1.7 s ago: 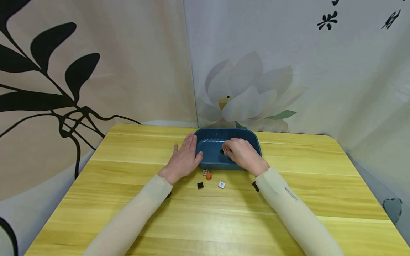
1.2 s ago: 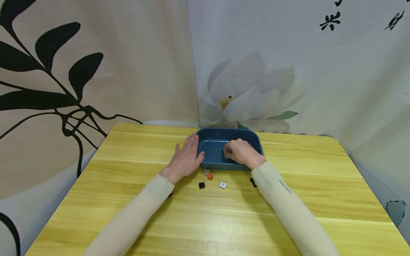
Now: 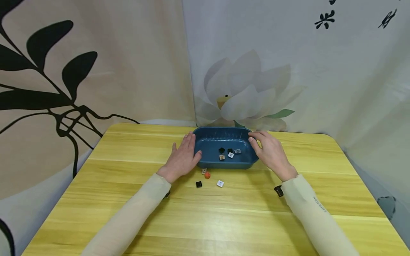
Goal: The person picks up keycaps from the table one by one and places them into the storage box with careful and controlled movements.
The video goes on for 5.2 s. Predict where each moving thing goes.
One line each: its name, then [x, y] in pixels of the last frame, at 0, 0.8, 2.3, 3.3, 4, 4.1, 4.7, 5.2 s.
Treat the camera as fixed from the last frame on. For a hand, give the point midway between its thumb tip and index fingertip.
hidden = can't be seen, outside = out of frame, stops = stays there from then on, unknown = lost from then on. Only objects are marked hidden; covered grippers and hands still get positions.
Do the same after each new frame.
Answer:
pale lavender keycap: hidden hidden [174, 168] [174, 168] [187, 160] [192, 158] [212, 147] [217, 144]
left hand: [194, 143] [196, 141] [175, 167] [171, 171] [185, 161] [189, 160] [209, 149] [214, 146]

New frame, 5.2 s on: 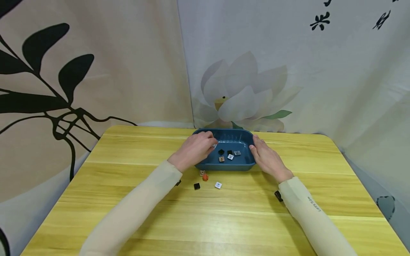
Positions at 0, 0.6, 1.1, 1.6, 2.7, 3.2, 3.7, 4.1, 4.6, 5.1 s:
left hand: [212, 147] [213, 147] [212, 149] [211, 148] [193, 149] [192, 165] [196, 177] [196, 191] [194, 192] [193, 190]

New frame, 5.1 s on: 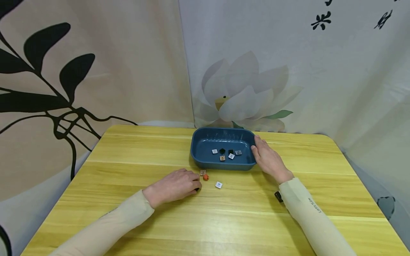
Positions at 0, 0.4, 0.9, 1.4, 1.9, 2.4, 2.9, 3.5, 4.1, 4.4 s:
black keycap: [197, 189] [204, 178] [210, 161] [214, 147] [214, 142] hidden hidden hidden hidden hidden
left hand: [194, 190] [202, 179] [208, 162] [211, 148] [213, 143] [211, 143] [209, 144] [211, 145] [210, 152] [214, 162]

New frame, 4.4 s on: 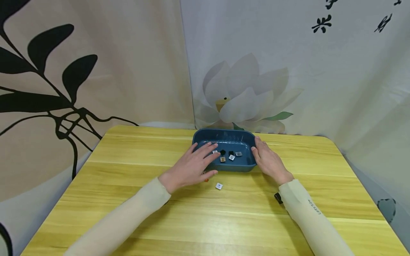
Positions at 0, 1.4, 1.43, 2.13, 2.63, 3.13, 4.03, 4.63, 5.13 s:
left hand: [215, 163] [221, 193] [221, 193] [212, 192] [213, 185] [210, 170] [210, 151] stops

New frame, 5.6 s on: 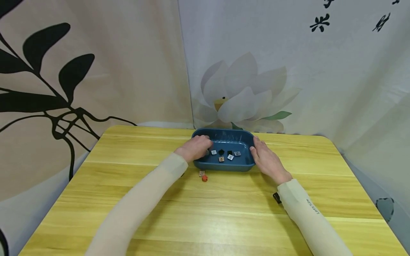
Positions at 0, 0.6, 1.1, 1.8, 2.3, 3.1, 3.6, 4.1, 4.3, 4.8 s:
left hand: [207, 150] [209, 150] [209, 159] [208, 175] [209, 180] [205, 181] [198, 183] [196, 183] [197, 181] [202, 175]

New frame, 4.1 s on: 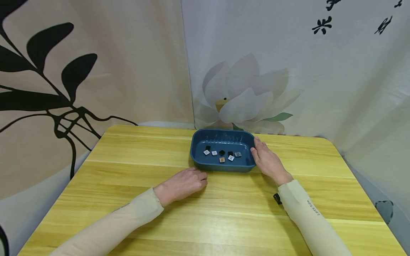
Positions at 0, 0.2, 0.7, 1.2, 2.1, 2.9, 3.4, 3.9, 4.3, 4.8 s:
left hand: [197, 183] [198, 182] [203, 175] [207, 164] [212, 154] [214, 156] [211, 154] [205, 156] [202, 165] [203, 181]

